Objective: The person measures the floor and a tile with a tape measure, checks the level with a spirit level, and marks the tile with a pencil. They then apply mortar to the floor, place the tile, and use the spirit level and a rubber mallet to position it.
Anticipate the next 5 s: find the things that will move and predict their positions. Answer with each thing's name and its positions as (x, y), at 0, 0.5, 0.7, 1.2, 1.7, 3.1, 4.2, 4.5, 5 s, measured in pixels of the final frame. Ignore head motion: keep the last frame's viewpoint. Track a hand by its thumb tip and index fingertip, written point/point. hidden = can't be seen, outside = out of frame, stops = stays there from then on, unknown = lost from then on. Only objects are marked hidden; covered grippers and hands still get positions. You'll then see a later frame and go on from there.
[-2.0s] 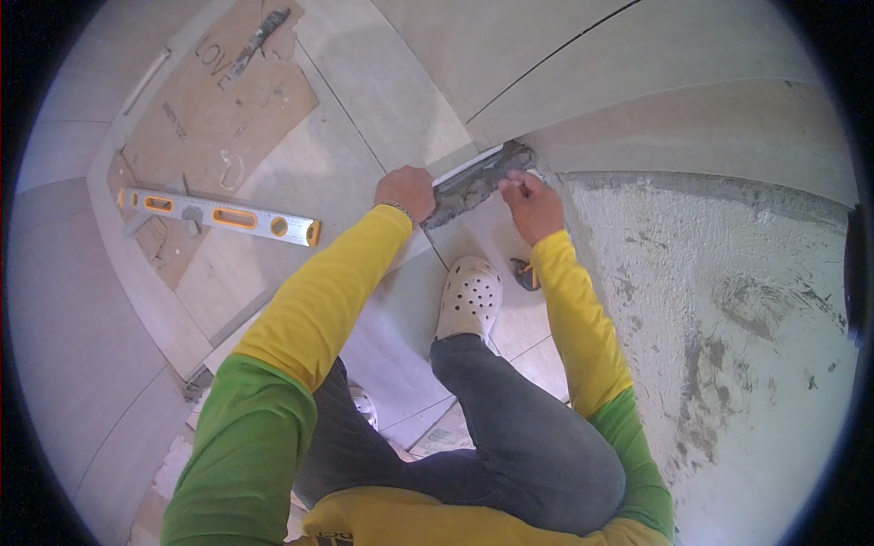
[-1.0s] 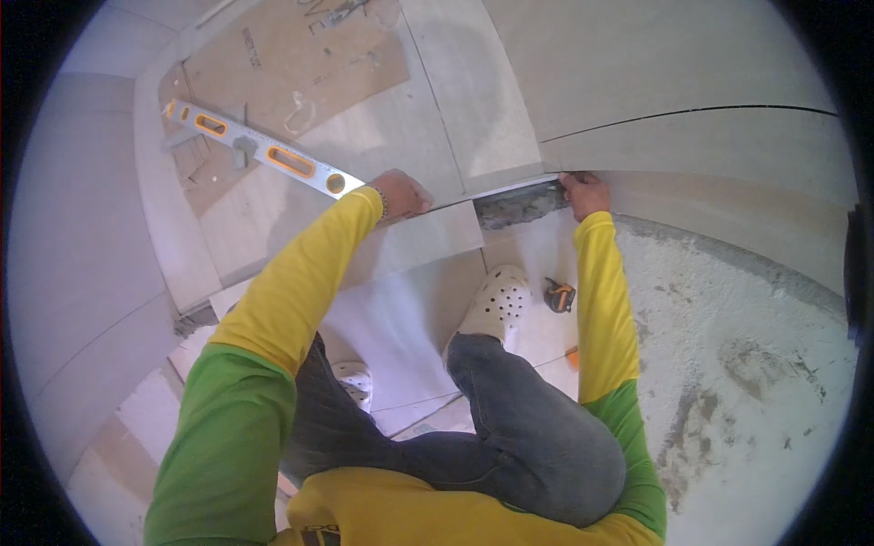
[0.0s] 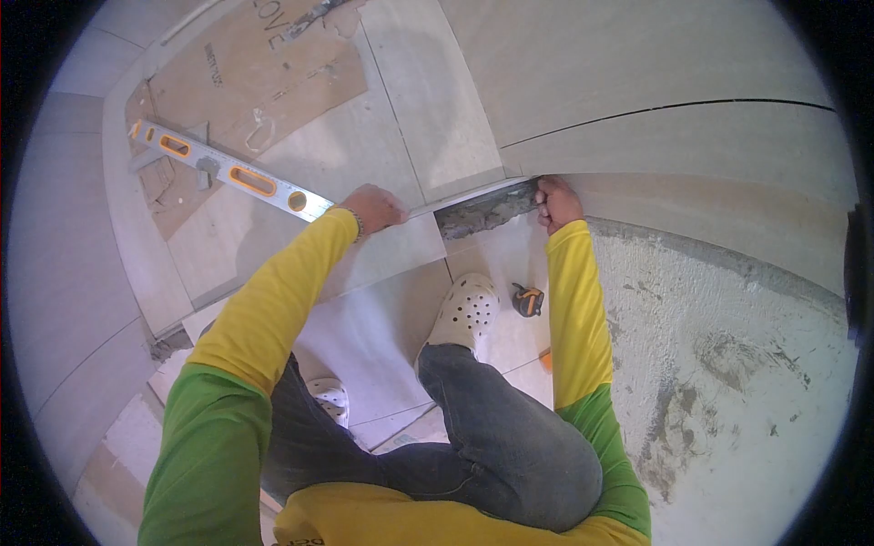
left hand: (405, 215)/(401, 213) (409, 206)/(401, 213) (409, 215)/(409, 209) (404, 219)/(404, 210) (413, 209)/(409, 205) (410, 210)/(410, 208) (403, 212)/(398, 206) (405, 206)/(400, 200) (384, 188)/(379, 157)
right hand: (539, 177)/(536, 175) (543, 174)/(541, 173) (545, 174)/(543, 173) (546, 210)/(543, 203) (519, 237)/(515, 228) (517, 187)/(512, 185) (455, 286)/(450, 295) (456, 286)/(447, 293) (487, 192)/(481, 174)

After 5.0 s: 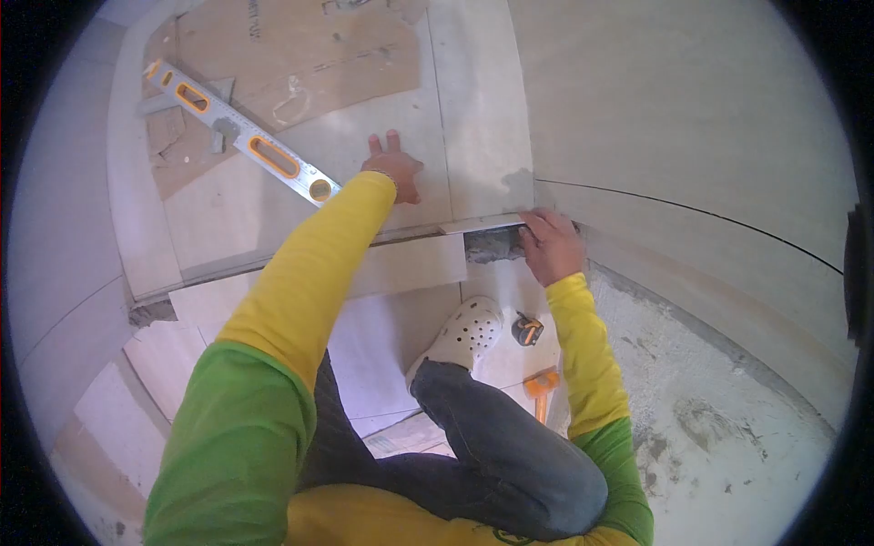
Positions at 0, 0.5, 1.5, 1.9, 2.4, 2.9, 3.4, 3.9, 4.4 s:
right hand: (526, 229)/(524, 211) (509, 227)/(508, 219) (515, 229)/(505, 219) (516, 231)/(506, 221) (516, 231)/(505, 220) (513, 228)/(506, 220) (541, 230)/(543, 220) (532, 217)/(524, 224) (529, 214)/(519, 224)

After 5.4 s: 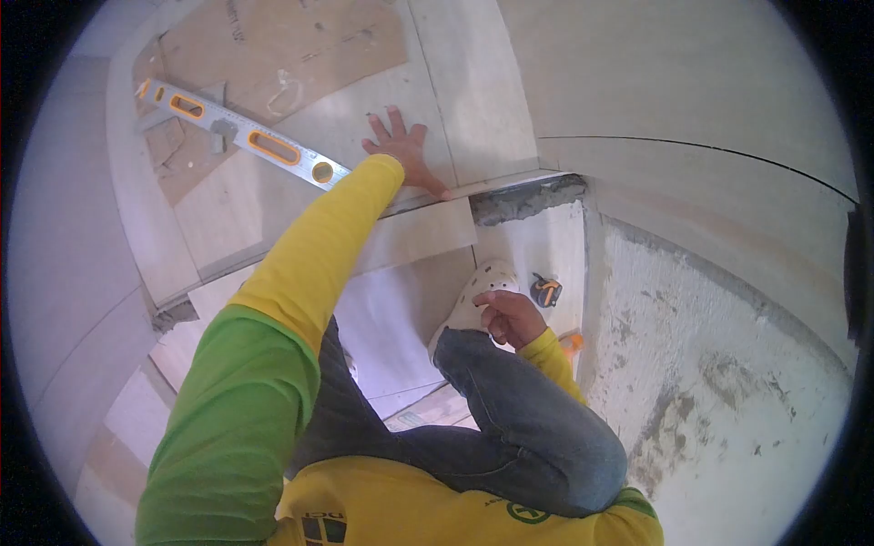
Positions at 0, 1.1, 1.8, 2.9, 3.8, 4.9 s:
narrow beige tile strip: (505, 183) hidden (516, 179) (528, 177) stops
right hand: (492, 291)/(478, 300) (490, 300)/(478, 309) (493, 306)/(481, 310) (496, 316)/(486, 321) (503, 294)/(498, 290) (496, 286)/(494, 290)

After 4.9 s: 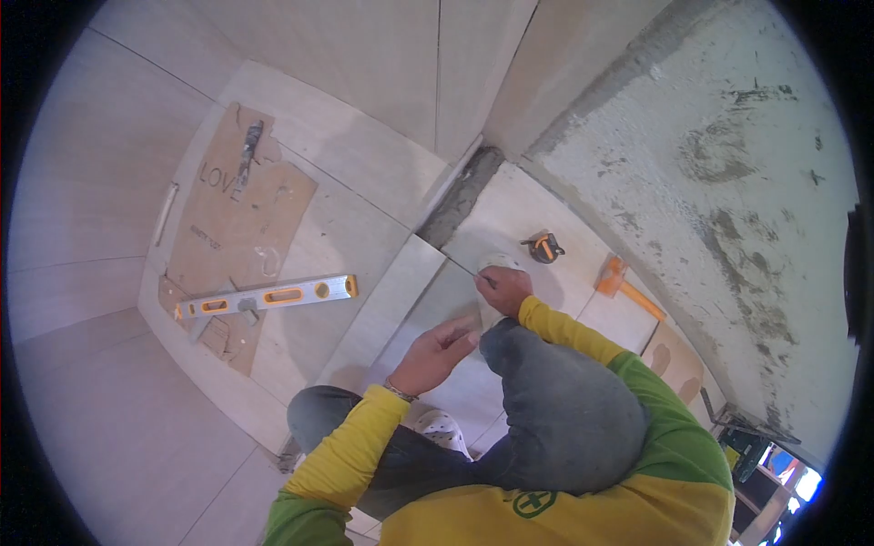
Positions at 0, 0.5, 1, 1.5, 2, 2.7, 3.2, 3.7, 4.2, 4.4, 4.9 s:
left hand: (474, 337)/(473, 318) (467, 356)/(454, 332) stops

